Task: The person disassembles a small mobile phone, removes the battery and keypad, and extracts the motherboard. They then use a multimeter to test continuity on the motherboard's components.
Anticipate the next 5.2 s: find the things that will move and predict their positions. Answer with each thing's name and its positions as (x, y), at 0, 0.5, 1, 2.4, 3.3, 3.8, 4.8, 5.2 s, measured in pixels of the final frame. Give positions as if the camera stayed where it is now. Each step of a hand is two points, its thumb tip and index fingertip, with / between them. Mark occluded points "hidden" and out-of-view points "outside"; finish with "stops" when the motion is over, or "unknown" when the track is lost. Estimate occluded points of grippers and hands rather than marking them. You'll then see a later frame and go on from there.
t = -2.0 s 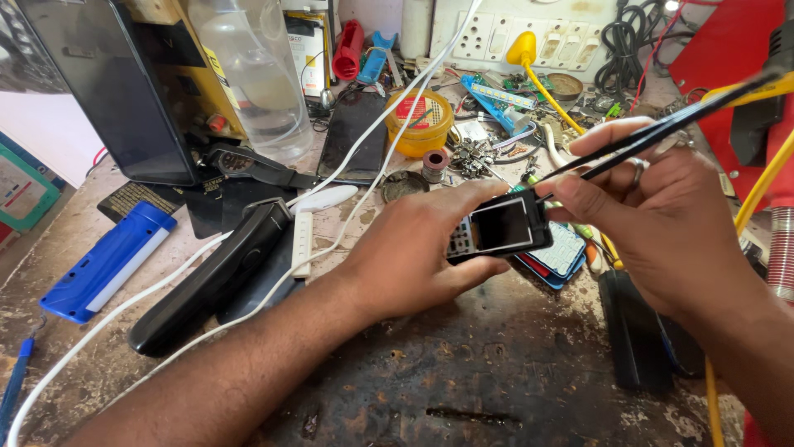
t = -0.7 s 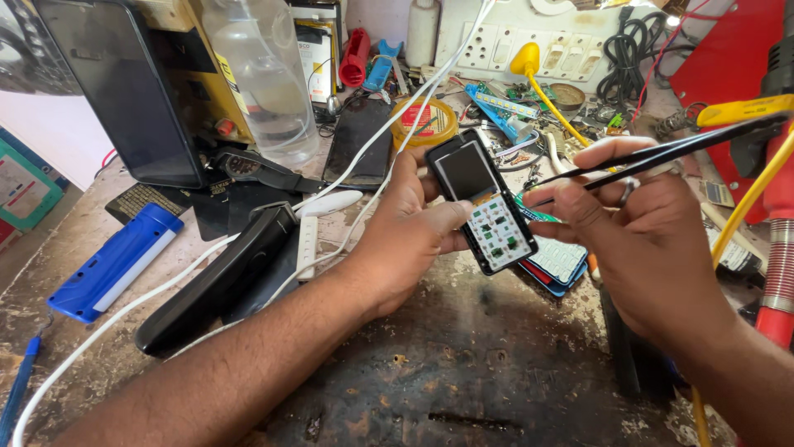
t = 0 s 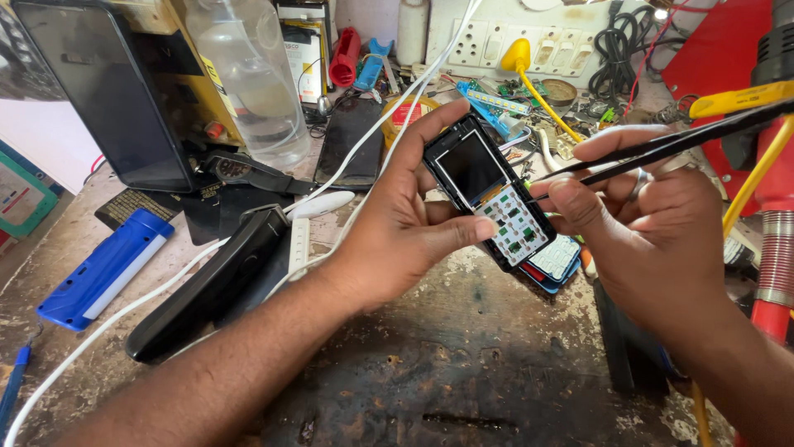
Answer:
black tweezers: (664, 147) (648, 139) (659, 132) (659, 131) (674, 181) (669, 130) (660, 278) (639, 292)
black phone housing: (489, 194) (486, 214) (485, 216) (488, 215) (493, 223) (493, 223) (483, 189) (484, 187)
green phone motherboard with screen: (494, 200) (483, 222) (485, 216) (485, 219) (495, 228) (493, 225) (489, 184) (487, 182)
left hand: (490, 229)/(460, 104) (479, 259)/(451, 144) (486, 263)/(472, 175) (489, 262)/(478, 173) (497, 268)/(496, 183) (497, 276)/(482, 182) (505, 234)/(447, 146) (506, 231)/(452, 161)
right hand: (563, 185)/(580, 154) (551, 206)/(557, 186) (569, 184)/(579, 156) (568, 188)/(576, 162) (561, 214)/(571, 187) (577, 179)/(583, 152) (541, 253)/(554, 225) (518, 245)/(545, 228)

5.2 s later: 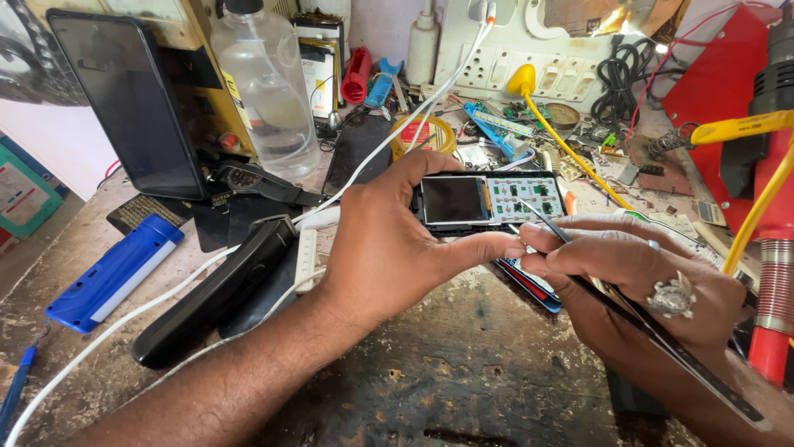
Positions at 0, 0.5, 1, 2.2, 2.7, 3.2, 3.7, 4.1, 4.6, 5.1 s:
black tweezers: (639, 314) (645, 311) (735, 208) (682, 279) (679, 279) (674, 296) (680, 126) (600, 237) hidden hidden
black phone housing: (488, 205) (484, 218) (491, 187) (487, 201) (487, 204) (490, 211) (482, 218) (488, 247) (476, 259) (450, 223)
green phone motherboard with screen: (491, 200) (508, 190) (494, 174) (492, 177) (490, 179) (483, 183) (471, 188) (477, 220) (496, 243) (509, 231)
left hand: (509, 249)/(458, 179) (514, 240)/(477, 183) (496, 220)/(463, 160) (488, 227)/(465, 169) (483, 221)/(474, 156) (479, 225)/(476, 163) (470, 223)/(468, 169) (475, 248)/(474, 193) (487, 273)/(495, 212) (496, 272)/(478, 191)
right hand: (521, 264)/(547, 248) (546, 251)/(569, 240) (618, 202)/(663, 174) (573, 211)/(589, 215) (571, 220)/(579, 219) (565, 235)/(572, 223) (640, 175)/(674, 117) (606, 267)/(640, 260) (509, 287)/(515, 214) (518, 268)/(525, 208)

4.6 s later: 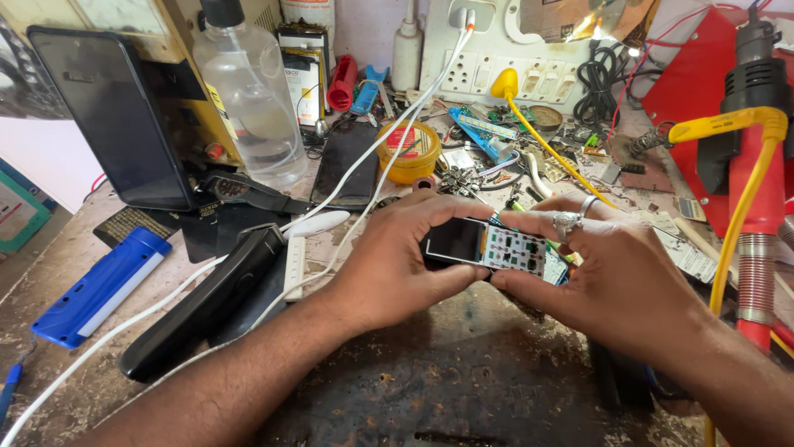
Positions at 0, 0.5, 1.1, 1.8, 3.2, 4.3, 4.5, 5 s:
black tweezers: hidden hidden hidden hidden (602, 152) (605, 231) (607, 232) (597, 217)
black phone housing: (465, 261) (439, 226) (436, 216) (439, 215) (465, 256) (475, 273) stops
green phone motherboard with screen: (485, 245) (497, 232) (504, 227) (498, 236) (493, 309) (443, 320) stops
left hand: (477, 275)/(482, 214) (485, 273)/(466, 194) (487, 264)/(455, 184) (480, 262)/(458, 183) (474, 288)/(479, 240) (455, 229)/(497, 305) (457, 231)/(490, 310) (455, 237)/(502, 291)
right hand: (499, 288)/(503, 215) (508, 269)/(512, 209) (518, 262)/(527, 214) (517, 273)/(509, 236) (594, 170)/(576, 150) (542, 248)/(550, 231) (542, 248)/(545, 239) (536, 247)/(545, 230)

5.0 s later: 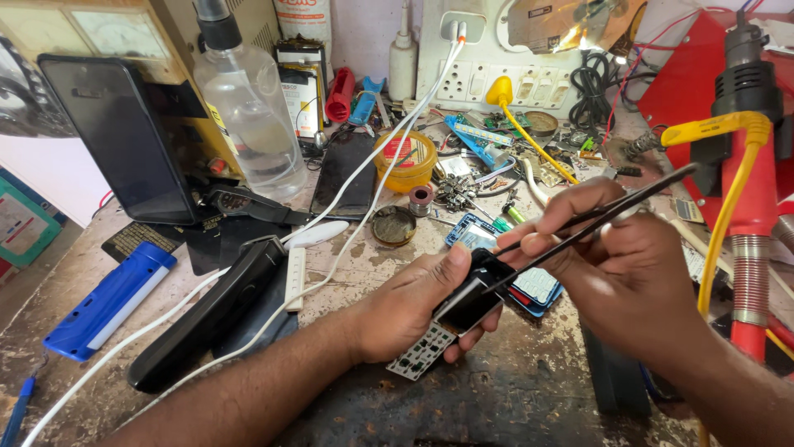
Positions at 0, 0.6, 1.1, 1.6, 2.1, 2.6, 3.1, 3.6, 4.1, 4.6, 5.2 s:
black tweezers: (593, 221) (583, 213) (580, 225) (573, 228) (577, 219) (587, 205) (515, 238) (511, 239) (529, 237) (542, 233) (544, 228)
black phone housing: (478, 283) (474, 288) (472, 294) (471, 293) (474, 301) (437, 239) (428, 227) (438, 238) (421, 248) (389, 250) (354, 233)
green phone motherboard with screen: (444, 330) (434, 353) (430, 361) (430, 365) (430, 373) (432, 313) (458, 276) (472, 270) (473, 273) (487, 265) (488, 263)
left hand: (454, 244)/(502, 296) (499, 313)/(501, 312) (513, 349)/(512, 301) (513, 361)/(513, 302) (511, 378)/(524, 302) (492, 273)/(473, 217) (496, 235)/(469, 214) (488, 244)/(442, 194) (436, 211)/(452, 203) (390, 201)/(392, 186) (359, 180)/(364, 172)
right hand: (534, 252)/(543, 234) (549, 237)/(553, 216) (538, 250)/(542, 234) (531, 261)/(534, 245) (539, 256)/(538, 247) (572, 234)/(568, 214) (466, 302)/(472, 265) (468, 296)/(470, 263) (488, 276)/(505, 252) (507, 270)/(526, 244) (510, 265)/(529, 246)

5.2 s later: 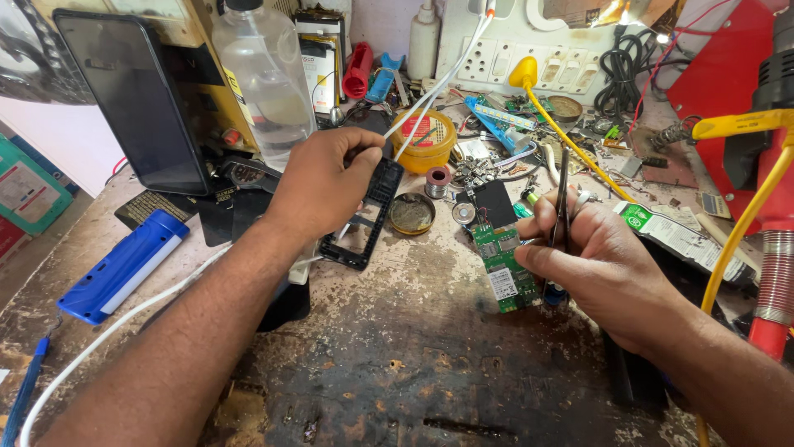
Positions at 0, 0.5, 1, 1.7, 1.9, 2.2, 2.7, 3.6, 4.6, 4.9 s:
black tweezers: (560, 217) (548, 225) (530, 249) (557, 242) (552, 245) (558, 260) (581, 211) (614, 236) stops
black phone housing: (365, 214) (359, 193) stops
green phone motherboard with screen: (500, 251) (494, 270) (479, 306) (465, 288) (464, 291) (461, 298) (456, 297) (450, 285) (507, 249) (526, 256)
left hand: (372, 160)/(377, 152) (454, 273)/(472, 161) (451, 334)/(485, 246) (442, 311)/(469, 269) (441, 313)/(464, 277) (440, 319)/(468, 280) (436, 323)/(464, 279) (431, 322)/(452, 264) (506, 262)/(512, 235) (529, 265)/(519, 239)
right hand: (523, 254)/(543, 235) (517, 270)/(530, 253) (503, 291)/(522, 275) (528, 273)/(549, 259) (520, 278)/(540, 271) (535, 284)/(557, 269) (586, 222)/(603, 218) (495, 319)/(507, 269) (555, 274)/(559, 201) (574, 258)/(566, 197)

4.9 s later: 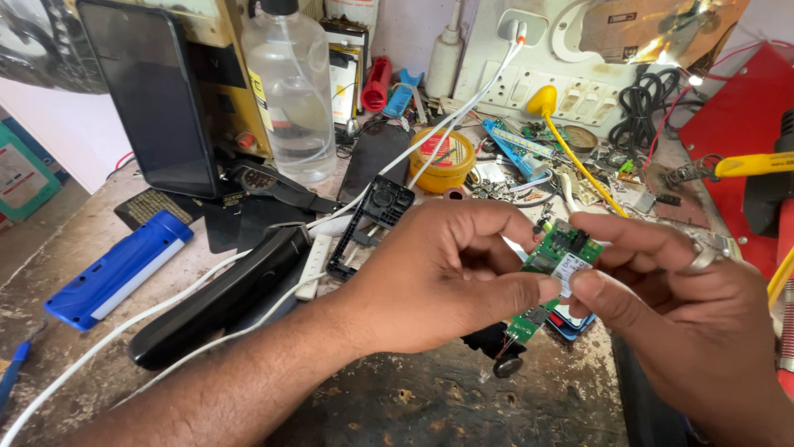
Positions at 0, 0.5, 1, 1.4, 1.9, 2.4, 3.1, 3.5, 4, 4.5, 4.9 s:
green phone motherboard with screen: (540, 286) (547, 286) (551, 308) (531, 275) (525, 264) (473, 327) (489, 330) stops
red multimeter probes: hidden hidden hidden hidden hidden outside outside outside outside (759, 362) (573, 193)
left hand: (546, 297)/(535, 269) (551, 300)/(550, 268) (531, 252)/(543, 254) (506, 217)/(516, 217) (503, 222)/(503, 220) (462, 217)/(447, 226) (504, 236)/(493, 210) (500, 240)/(509, 186) (493, 237)/(498, 211) (496, 204)/(510, 161) (483, 186)/(528, 134)
right hand: (585, 290)/(579, 228) (591, 291)/(585, 229) (584, 287)/(567, 231) (536, 318)/(516, 285) (515, 318)/(507, 260) (467, 357)/(459, 290) (692, 249)/(706, 224) outside outside outside (571, 224)/(560, 157)

